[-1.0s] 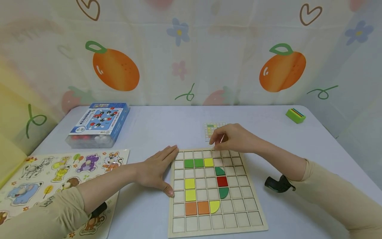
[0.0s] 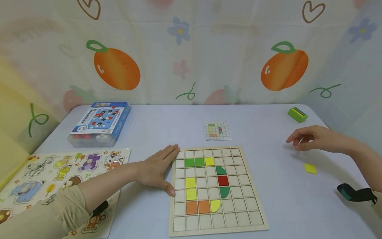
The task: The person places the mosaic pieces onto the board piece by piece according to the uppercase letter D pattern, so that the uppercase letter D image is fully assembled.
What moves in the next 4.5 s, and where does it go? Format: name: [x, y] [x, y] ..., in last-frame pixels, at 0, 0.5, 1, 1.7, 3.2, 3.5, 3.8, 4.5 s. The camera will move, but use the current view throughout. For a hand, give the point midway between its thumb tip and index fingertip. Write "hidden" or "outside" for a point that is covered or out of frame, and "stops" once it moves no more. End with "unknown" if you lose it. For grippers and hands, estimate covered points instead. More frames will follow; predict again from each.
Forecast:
yellow square mosaic tile: [310, 169] [310, 169] [311, 169] [288, 158] [199, 164] [193, 166] [189, 169] [190, 173]
right hand: [287, 146] [304, 165] [305, 168] [284, 159] [193, 165] [187, 165] [185, 167] [187, 169]

